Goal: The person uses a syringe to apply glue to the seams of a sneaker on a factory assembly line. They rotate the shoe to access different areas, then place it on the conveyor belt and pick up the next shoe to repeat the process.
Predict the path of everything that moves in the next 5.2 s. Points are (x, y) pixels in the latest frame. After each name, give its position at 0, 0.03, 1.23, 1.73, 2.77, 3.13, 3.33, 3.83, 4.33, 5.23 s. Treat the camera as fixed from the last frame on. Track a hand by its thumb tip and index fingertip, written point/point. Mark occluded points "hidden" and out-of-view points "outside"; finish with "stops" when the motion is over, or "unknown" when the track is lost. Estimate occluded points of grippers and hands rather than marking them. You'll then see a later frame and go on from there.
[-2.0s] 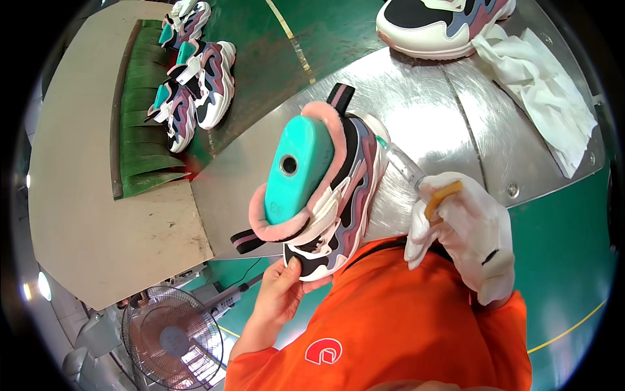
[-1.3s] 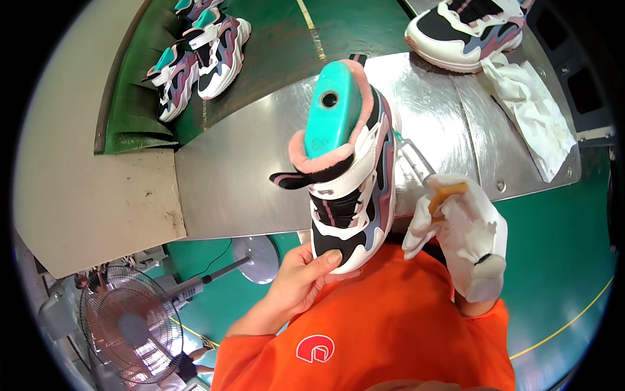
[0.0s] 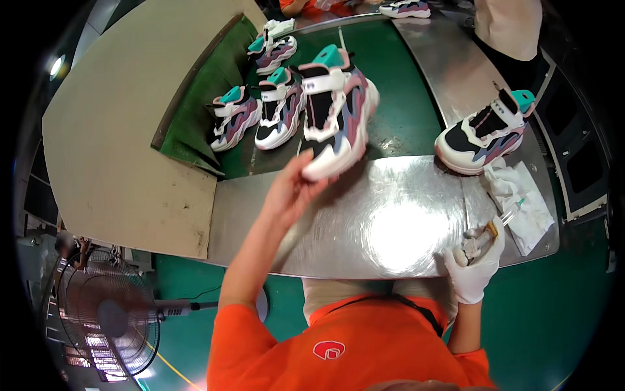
white, black and purple sneaker with teal last: (334, 115) (334, 105) (328, 98) stops
white, black and purple sneaker with teal last: (483, 135) (483, 135) (453, 112) (368, 219) (356, 232) (362, 234) (363, 234) (367, 236) (366, 238) (361, 237)
clear glue syringe with teal tip: (493, 228) (496, 227) (499, 220) (500, 223) (375, 199) (384, 196) (394, 198) (417, 200) (447, 203) (478, 225)
left hand: (303, 153)/(319, 155) (306, 140)/(321, 142) (418, 81)/(439, 71) (332, 256)/(345, 245) (345, 270)/(356, 270) (343, 273)/(356, 273) (346, 272)/(356, 272) (347, 270)/(356, 269) (344, 269)/(350, 268) (337, 266)/(351, 263)
right hand: (447, 250)/(492, 219) (447, 250)/(493, 219) (462, 252)/(500, 211) (489, 261)/(497, 218) (461, 192)/(385, 182) (463, 200)/(396, 195) (457, 198)/(404, 202) (498, 205)/(429, 198) (519, 213)/(456, 203) (549, 248)/(511, 226)

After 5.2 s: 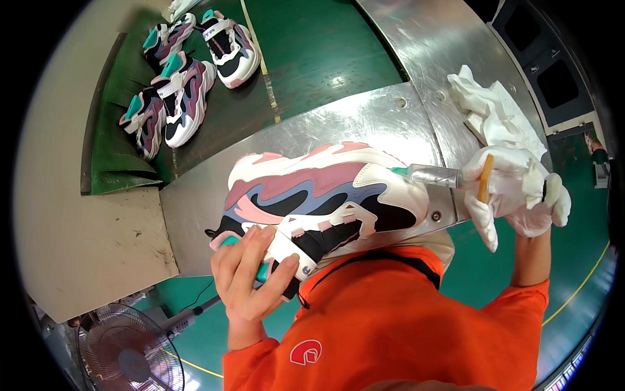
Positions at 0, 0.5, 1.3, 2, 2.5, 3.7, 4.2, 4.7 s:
white, black and purple sneaker with teal last: (312, 207) (326, 212) (330, 207) (344, 177) (343, 152) (342, 192) (343, 184) (346, 183)
clear glue syringe with teal tip: (456, 178) (459, 188) (476, 205) (451, 203) (431, 200) (483, 156) (504, 150) (468, 190)
left hand: (285, 261)/(296, 259) (313, 273)/(313, 268) (325, 268)/(311, 259) (317, 231)/(297, 190) (304, 161)/(285, 121) (326, 254)/(310, 236) (320, 248)/(305, 218) unknown
right hand: (558, 211)/(502, 177) (524, 223)/(496, 200) (533, 251)/(479, 213) (461, 309)/(450, 210) (422, 294)/(428, 241) (441, 242)/(474, 158) (473, 207)/(501, 146) (513, 258)/(464, 192)

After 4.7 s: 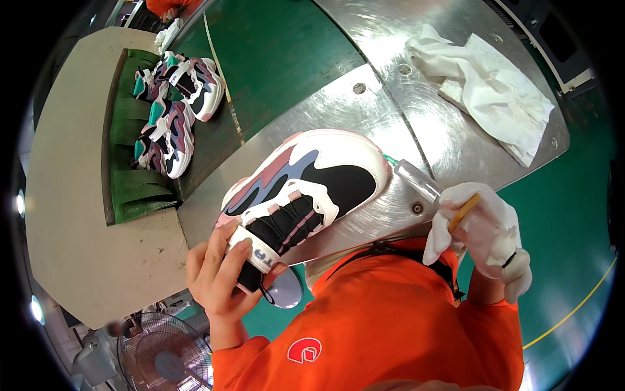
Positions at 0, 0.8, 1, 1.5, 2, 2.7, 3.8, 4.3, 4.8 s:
white, black and purple sneaker with teal last: (293, 201) (297, 199) (297, 192) (300, 196) (298, 199) (288, 177) (243, 250) (279, 309) (268, 283)
clear glue syringe with teal tip: (435, 194) (459, 133) (423, 105) (477, 67) (490, 101) (490, 122) (260, 216) hidden (500, 121)
right hand: (499, 286)/(435, 194) (449, 242)/(456, 134) (386, 220)/(417, 112) (410, 126)/(441, 65) (430, 141)/(454, 84) (437, 183)/(481, 118) unknown

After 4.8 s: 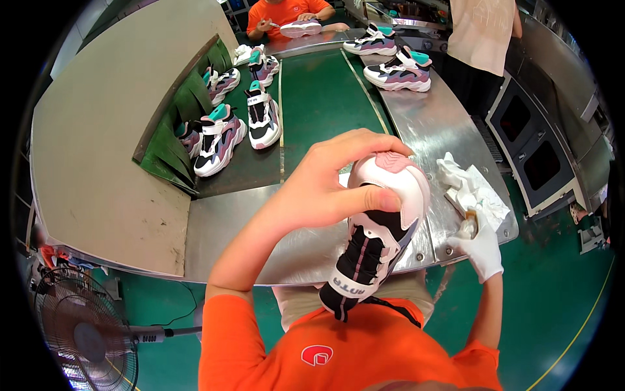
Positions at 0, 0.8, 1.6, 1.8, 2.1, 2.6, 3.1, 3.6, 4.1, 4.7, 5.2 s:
white, black and purple sneaker with teal last: (376, 235) (381, 220) (369, 224) (365, 234) (361, 245) (353, 254) (352, 252) (355, 252) (342, 253) (336, 249) (332, 232)
clear glue syringe with teal tip: (469, 212) (469, 182) (426, 192) (414, 204) (411, 223) (421, 246) (435, 265) (448, 275) (448, 275) (450, 275) (448, 267)
left hand: (395, 206)/(400, 155) (396, 172)/(401, 131) (350, 171)/(347, 142) (331, 177)/(333, 154) (320, 184)/(325, 166) (305, 183)/(318, 169) (305, 182)/(314, 166) (299, 177)/(311, 170) (287, 173)/(300, 182) (301, 173)/(310, 184) (282, 177)/(288, 184)
right hand: (457, 237)/(471, 209) (541, 228)/(475, 185) (482, 206)/(433, 198) (462, 217)/(418, 210) (453, 233)/(412, 228) (459, 253)/(423, 247) (475, 278)/(441, 267) (481, 290)/(449, 275) (481, 295)/(453, 280) (487, 312)/(458, 285) (480, 317)/(464, 288)

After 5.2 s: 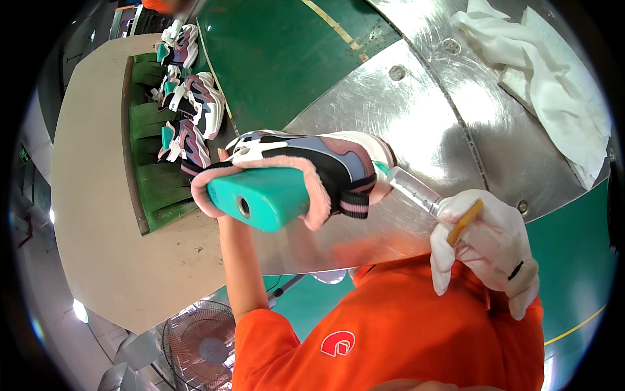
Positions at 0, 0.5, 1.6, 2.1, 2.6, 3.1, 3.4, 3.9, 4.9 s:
white, black and purple sneaker with teal last: (298, 176) (303, 191) (328, 208) (350, 213) (354, 213) (314, 193) (328, 230) (325, 247) (333, 238)
clear glue syringe with teal tip: (435, 203) (431, 205) (425, 211) (420, 237) (417, 252) (489, 213) (491, 192) (384, 196) (544, 212)
left hand: (200, 181)/(216, 175) (226, 215)/(239, 205) (295, 279)/(321, 263) (340, 298)/(358, 277) (344, 301)/(362, 278) (301, 234)/(251, 174) (321, 264)/(297, 256) (327, 273)/(316, 276) (325, 262)/(312, 268)
right hand: (502, 317)/(470, 253) (493, 323)/(475, 275) (461, 337)/(425, 213) (434, 350)/(422, 219) (436, 329)/(423, 247) (452, 308)/(483, 219) (462, 303)/(486, 206) (426, 321)/(384, 208) (559, 259)/(540, 182)

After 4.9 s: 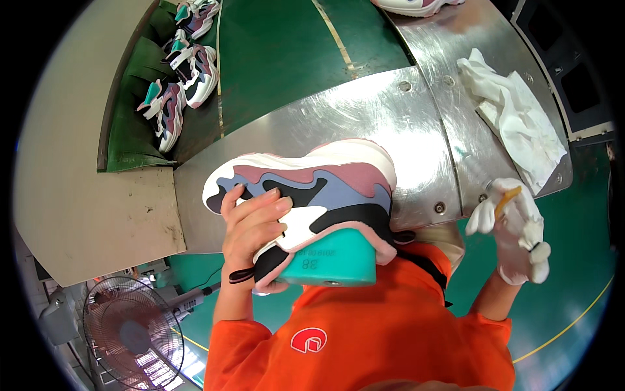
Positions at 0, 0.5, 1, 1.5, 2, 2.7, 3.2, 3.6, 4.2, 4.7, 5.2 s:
white, black and purple sneaker with teal last: (305, 203) (306, 202) (309, 201) (306, 185) (216, 159) (225, 52) (247, 44) (281, 101) (314, 166) (313, 166) (319, 164)
clear glue syringe with teal tip: (496, 198) (433, 186) (452, 178) (472, 142) (497, 154) (521, 151) (517, 164) (523, 154) (443, 165) (429, 160) (424, 173)
left hand: (290, 229)/(279, 229) (287, 225)/(273, 228) (292, 228)/(279, 232) (292, 231)/(252, 201) (233, 228)/(153, 199) (204, 51)/(187, 53) (253, 25)/(229, 30) (258, 94)/(252, 78) (299, 199)/(250, 145) (289, 197)/(257, 153) (300, 198)/(270, 154)
right hand: (514, 230)/(492, 180) (515, 237)/(441, 186) (490, 216)/(446, 163) (441, 192)/(451, 116) (449, 190)/(497, 145) (469, 181)/(520, 146) (474, 197)/(518, 160) (483, 195)/(523, 147) (504, 284)/(437, 172) (479, 272)/(430, 171) (454, 289)/(437, 199)

